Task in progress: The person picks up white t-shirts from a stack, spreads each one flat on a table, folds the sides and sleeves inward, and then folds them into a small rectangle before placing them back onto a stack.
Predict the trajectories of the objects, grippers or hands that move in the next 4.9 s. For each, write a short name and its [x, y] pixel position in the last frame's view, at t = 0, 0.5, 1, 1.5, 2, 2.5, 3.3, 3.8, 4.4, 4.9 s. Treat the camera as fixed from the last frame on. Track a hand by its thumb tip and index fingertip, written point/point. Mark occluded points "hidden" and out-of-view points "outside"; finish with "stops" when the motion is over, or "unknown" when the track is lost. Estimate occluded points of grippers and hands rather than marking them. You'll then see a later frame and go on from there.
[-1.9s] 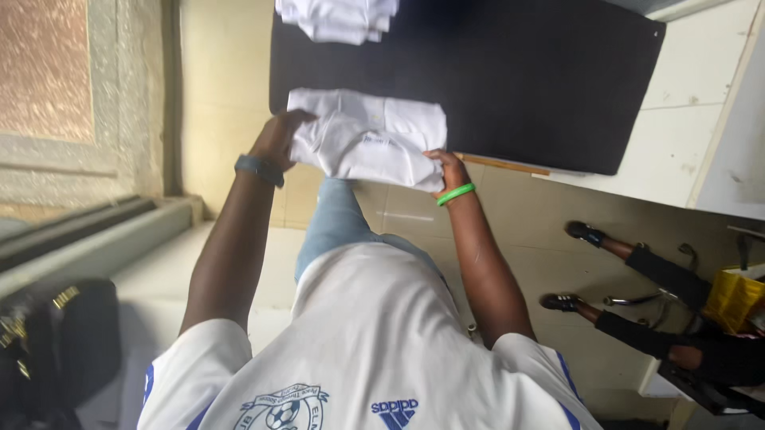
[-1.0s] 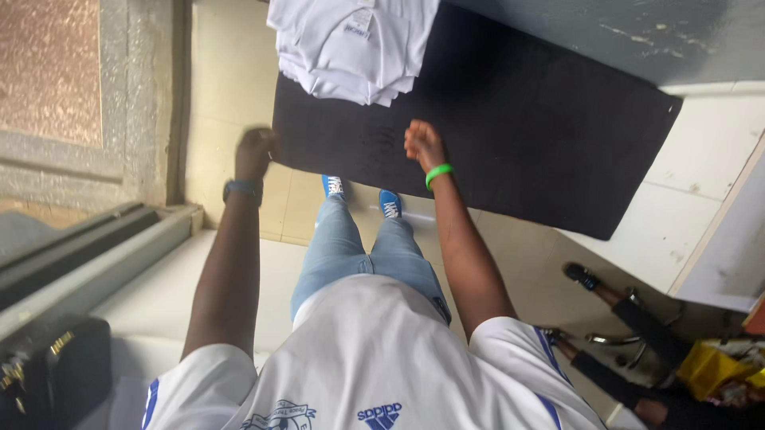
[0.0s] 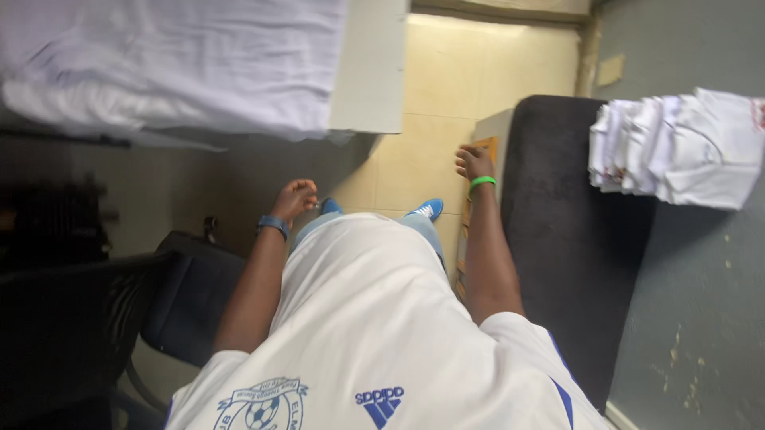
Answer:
white polo shirt with red logo: [179, 54] [179, 54] [195, 43] [162, 14] [146, 1] [157, 41] [181, 55] [181, 21] [192, 36] [196, 42]
left hand: [315, 188]/[314, 185] [165, 171]/[162, 170] [102, 121]/[99, 119] [55, 58]/[56, 61] [22, 47]/[25, 51] outside [18, 127]/[37, 138] outside [19, 57]/outside outside
right hand: [455, 150]/[461, 145] [315, 131]/[333, 129] [323, 129]/[332, 139] [313, 83]/[311, 82] [296, 56]/[298, 61] [336, 143]/[341, 148] [329, 142]/[344, 133] [323, 21]/[335, 33] [344, 109]/[355, 111] [352, 100]/[363, 106]

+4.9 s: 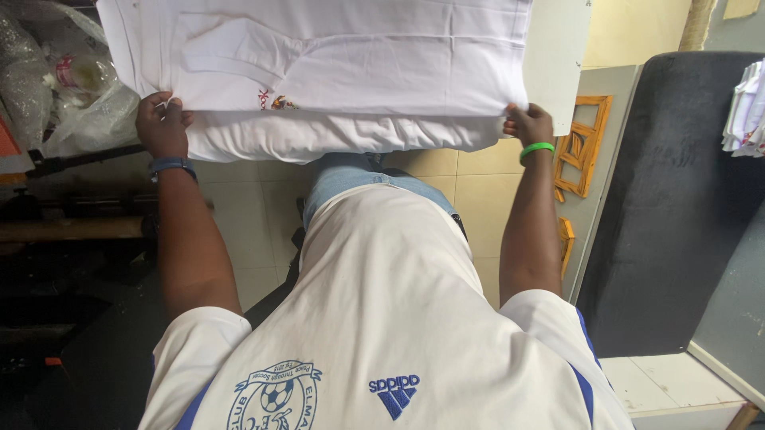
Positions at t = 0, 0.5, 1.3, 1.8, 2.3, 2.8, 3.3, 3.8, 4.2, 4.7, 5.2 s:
white polo shirt with red logo: [341, 54] [360, 66] [357, 58] [364, 54] [363, 56] [360, 59] [366, 61] [363, 64] [357, 50] [362, 51] [363, 43]
left hand: [175, 100]/[169, 94] [216, 133]/[209, 131] [221, 141]/[209, 132] [245, 78]/[223, 79] [252, 124]/[238, 125] [246, 122]/[232, 117] [220, 137]/[208, 134] [212, 125]/[202, 120] [186, 4]/outside outside outside
right hand: [509, 105]/[514, 107] [521, 121]/[527, 121] [389, 129]/[383, 123] [303, 86]/[315, 92] [333, 105]/[330, 110] [326, 114]/[336, 107] [485, 116]/[487, 113] [546, 121]/[549, 122] [518, 5]/outside outside outside

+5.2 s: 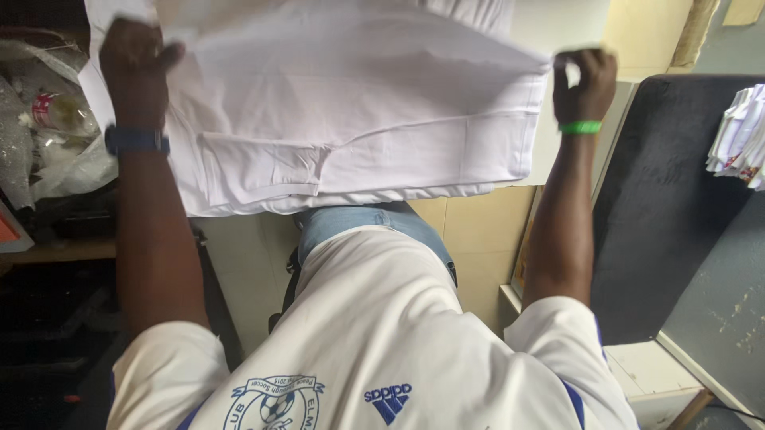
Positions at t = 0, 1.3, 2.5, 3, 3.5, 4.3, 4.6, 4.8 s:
white polo shirt with red logo: [359, 113] [355, 134] [348, 135] [367, 131] [369, 129] [320, 135] [311, 135] [313, 136]
left hand: [189, 40]/[155, 43] [224, 125]/[218, 133] [214, 116]/[192, 107] [378, 156]/[368, 145] [386, 178]/[384, 168] [344, 188]/[345, 186] [342, 192]/[344, 189] [341, 188]/[339, 180]
right hand: [564, 59]/[558, 60] [369, 129]/[366, 120] [361, 112]/[361, 98] [521, 140]/[531, 155] [523, 117]/[525, 142] [431, 122]/[439, 114] [346, 138]/[354, 128] [339, 161]/[338, 145]

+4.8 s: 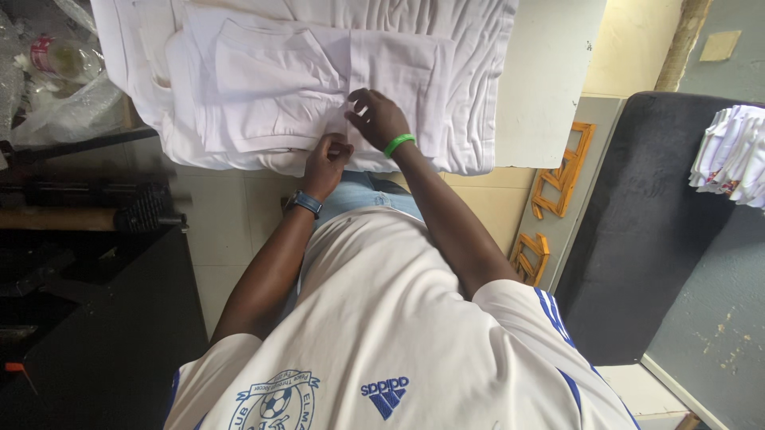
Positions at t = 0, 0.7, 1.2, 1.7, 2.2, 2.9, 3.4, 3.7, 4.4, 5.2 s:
white polo shirt with red logo: [323, 93] [320, 89] [325, 91] [328, 91] [324, 93] [260, 93] [234, 93] [234, 96] [280, 6] [313, 50]
left hand: [348, 143]/[346, 138] [351, 138]/[342, 144] [423, 155]/[436, 136] [433, 146]/[435, 144] [418, 159]/[428, 153] [254, 149]/[244, 144] [204, 136]/[210, 136] [217, 128]/[218, 135] [228, 86]/[232, 41] outside
right hand: [348, 114]/[350, 96] [364, 37]/[368, 31] [443, 48]/[456, 41] [438, 43]/[451, 38] [447, 34]/[442, 34] [258, 24]/[258, 22] [190, 23]/[188, 2] [209, 46]/[185, 6] [379, 65]/[356, 46] [356, 20]/[376, 30]

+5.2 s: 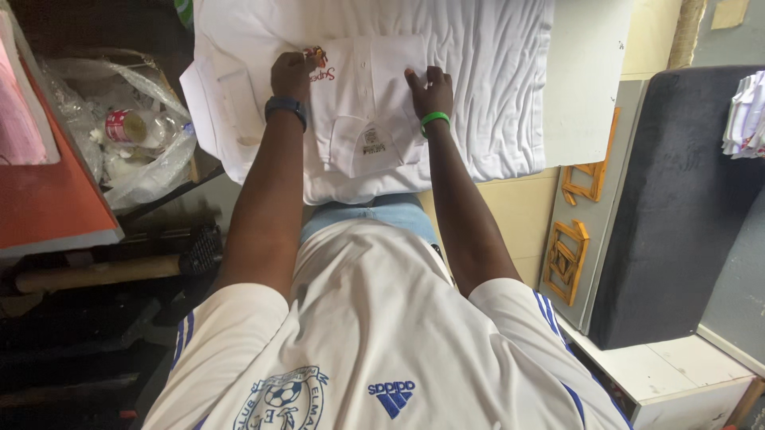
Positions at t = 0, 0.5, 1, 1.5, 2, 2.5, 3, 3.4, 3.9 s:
white polo shirt with red logo: [368, 102] [362, 91] [368, 99] [435, 130] outside outside outside outside outside
left hand: [319, 58]/[308, 65] [307, 60]/[298, 59] [336, 132]/[319, 137] [358, 126]/[349, 113] [561, 169]/[554, 169] [722, 195]/[708, 178] outside outside outside
right hand: [407, 71]/[421, 75] [407, 48]/[425, 40] [396, 98]/[411, 98] [419, 123]/[425, 108] [589, 205]/[585, 186] [672, 239]/[669, 227] outside outside outside

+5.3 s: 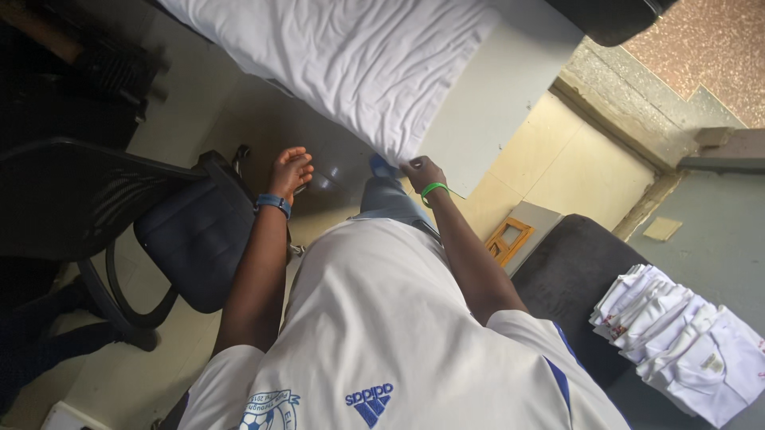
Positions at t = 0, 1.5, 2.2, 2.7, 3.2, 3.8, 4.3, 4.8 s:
wrinkled white t-shirt: [347, 54] [326, 31] [308, 34] outside outside [328, 17] [325, 28] [321, 37]
left hand: [308, 158]/[304, 150] outside outside outside outside [153, 82]/[156, 88] [185, 54]/[179, 47] [161, 90]/[150, 95]
right hand: [398, 165]/[412, 164] [425, 110]/[445, 112] [410, 163]/[419, 163] [602, 33]/[602, 43] unknown

